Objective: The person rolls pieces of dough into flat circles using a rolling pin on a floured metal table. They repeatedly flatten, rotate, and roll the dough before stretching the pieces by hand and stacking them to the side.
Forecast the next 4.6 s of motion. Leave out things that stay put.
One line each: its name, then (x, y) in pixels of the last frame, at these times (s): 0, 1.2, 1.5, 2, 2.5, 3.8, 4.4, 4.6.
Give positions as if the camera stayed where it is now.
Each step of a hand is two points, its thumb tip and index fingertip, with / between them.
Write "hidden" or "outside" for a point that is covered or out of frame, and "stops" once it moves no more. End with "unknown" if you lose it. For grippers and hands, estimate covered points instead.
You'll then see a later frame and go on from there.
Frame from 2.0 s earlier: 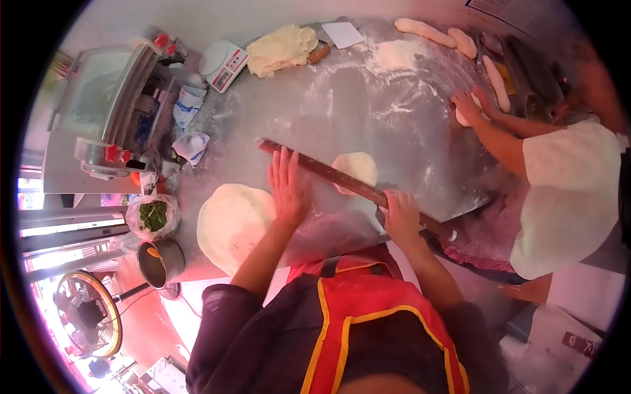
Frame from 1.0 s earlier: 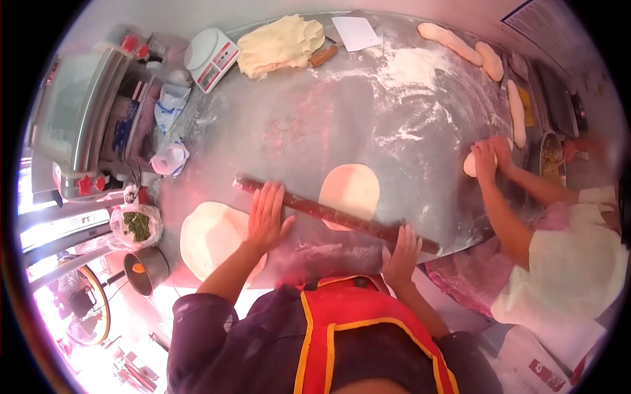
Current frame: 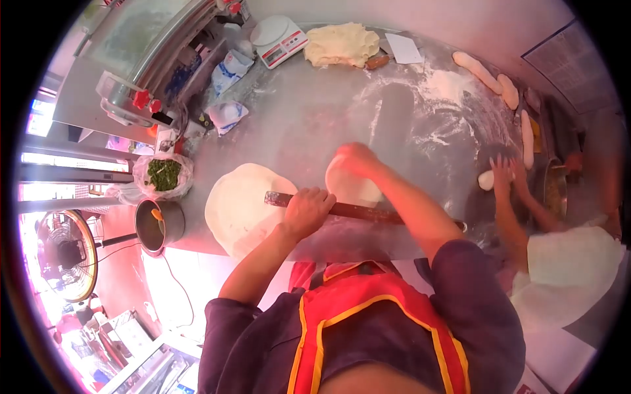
long wooden rolling pin: (363, 213) (382, 188) (372, 209) (375, 222) (386, 222) (397, 142) (373, 195) (365, 201)
single flat dough round: (353, 182) (395, 182) (395, 182) (392, 188) (439, 122) (385, 183) stops
left hand: (325, 207)/(327, 204) (351, 163)/(350, 141) (335, 199)/(338, 174) (332, 214)/(335, 207) (339, 216)/(343, 208) (383, 95)/(375, 71) (339, 173)/(336, 148) (323, 189)/(328, 178)
right hand: (337, 165)/(342, 155) (436, 207)/(443, 194) (415, 240)/(429, 223) (398, 176)/(399, 162) (440, 116)/(451, 101) (456, 140)/(466, 127) (423, 215)/(436, 200) (416, 208)/(430, 191)

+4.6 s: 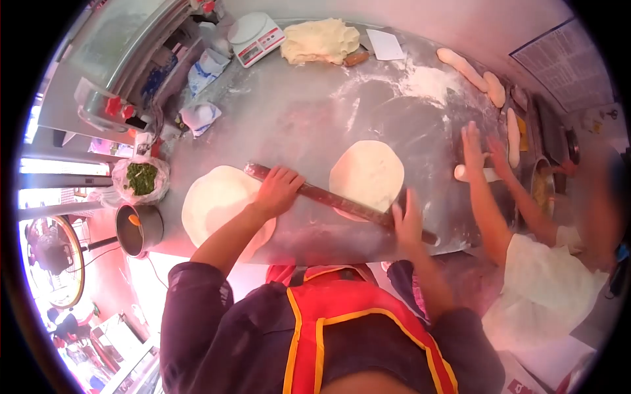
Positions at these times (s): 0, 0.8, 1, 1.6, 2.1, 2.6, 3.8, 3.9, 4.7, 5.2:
long wooden rolling pin: (341, 203) (331, 202) (344, 192) (354, 187) (339, 216) (346, 246) (338, 226) (344, 227) (301, 180) (297, 175)
left hand: (297, 191)/(302, 180) (294, 197)/(298, 187) (314, 191)/(315, 167) (315, 178)/(312, 154) (297, 192)/(300, 179) (306, 285)/(296, 278) (305, 290)/(295, 288) (308, 289)/(297, 286) (300, 236)/(288, 222) (349, 168)/(353, 150)
right hand: (395, 209)/(409, 192) (389, 187)/(393, 189) (402, 230)/(411, 216) (393, 225)/(409, 208) (381, 248)/(391, 233) (372, 215)/(375, 192) (346, 184)/(341, 161) (340, 184)/(336, 160) (389, 177)/(395, 169) (394, 168)/(390, 166)

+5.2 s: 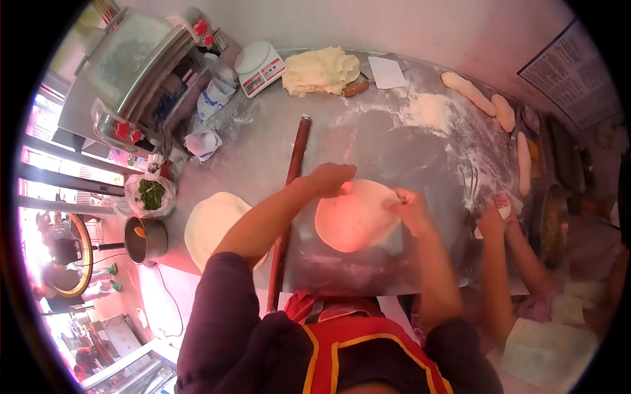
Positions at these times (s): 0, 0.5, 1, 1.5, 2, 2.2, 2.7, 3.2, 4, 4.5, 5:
long wooden rolling pin: (287, 205) (287, 205) (287, 205) (287, 205) (284, 213) (284, 221) (291, 226) (291, 226) (291, 226) (289, 213) (341, 247)
single flat dough round: (358, 215) (385, 146) (386, 114) (359, 203) (361, 214) (359, 217) (357, 213) (357, 213) (357, 213) (357, 218) (354, 211)
stack of flat dough rounds: (222, 230) (222, 230) (222, 230) (222, 230) (222, 230) (222, 230) (227, 236) (220, 241) (216, 238) (208, 210) (208, 210)
left hand: (341, 201)/(347, 183) (362, 154)/(364, 119) (338, 118)/(339, 108) (353, 253)/(358, 240) (282, 278)/(271, 267) (275, 280)/(259, 272) (204, 240)/(192, 240) (195, 248)/(194, 247) (189, 237)/(193, 233) (273, 284)/(255, 268) (304, 312)/(296, 302)
right hand: (384, 203)/(381, 200) (394, 144)/(388, 138) (406, 109)/(397, 102) (393, 217)/(388, 206) (335, 206)/(345, 181) (323, 257)/(320, 232) (245, 208)/(250, 198) (234, 221)/(239, 218) (216, 217)/(219, 208) (331, 205)/(341, 181) (375, 225)/(384, 200)

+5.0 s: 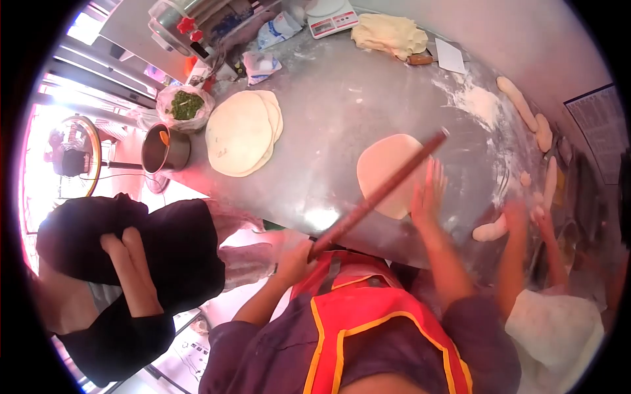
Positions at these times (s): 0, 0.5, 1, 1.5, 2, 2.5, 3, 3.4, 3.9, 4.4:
long wooden rolling pin: (373, 201) (344, 176) (340, 176) (390, 214) (385, 180) (392, 151) (364, 216) (331, 130) (317, 128) (317, 128)
single flat dough round: (392, 176) (392, 176) (392, 176) (392, 176) (392, 176) (392, 176) (392, 176) (390, 168) (319, 191) (232, 132)
left hand: (317, 258)/(312, 246) (289, 240)/(282, 234) (288, 238)/(278, 232) (337, 266)/(328, 259) (340, 172)/(338, 151) (365, 118)/(360, 95) (319, 201)/(319, 181) (301, 180)/(291, 169) (353, 197)/(351, 195) (192, 153)/(203, 132)
right hand: (415, 184)/(431, 162) (344, 119)/(346, 93) (354, 139)/(347, 119) (413, 192)/(416, 171) (445, 213)/(454, 197) (453, 165)/(464, 151) (414, 248)/(422, 232) (428, 163)/(440, 161) (308, 239)/(307, 235) (244, 184)/(234, 177)

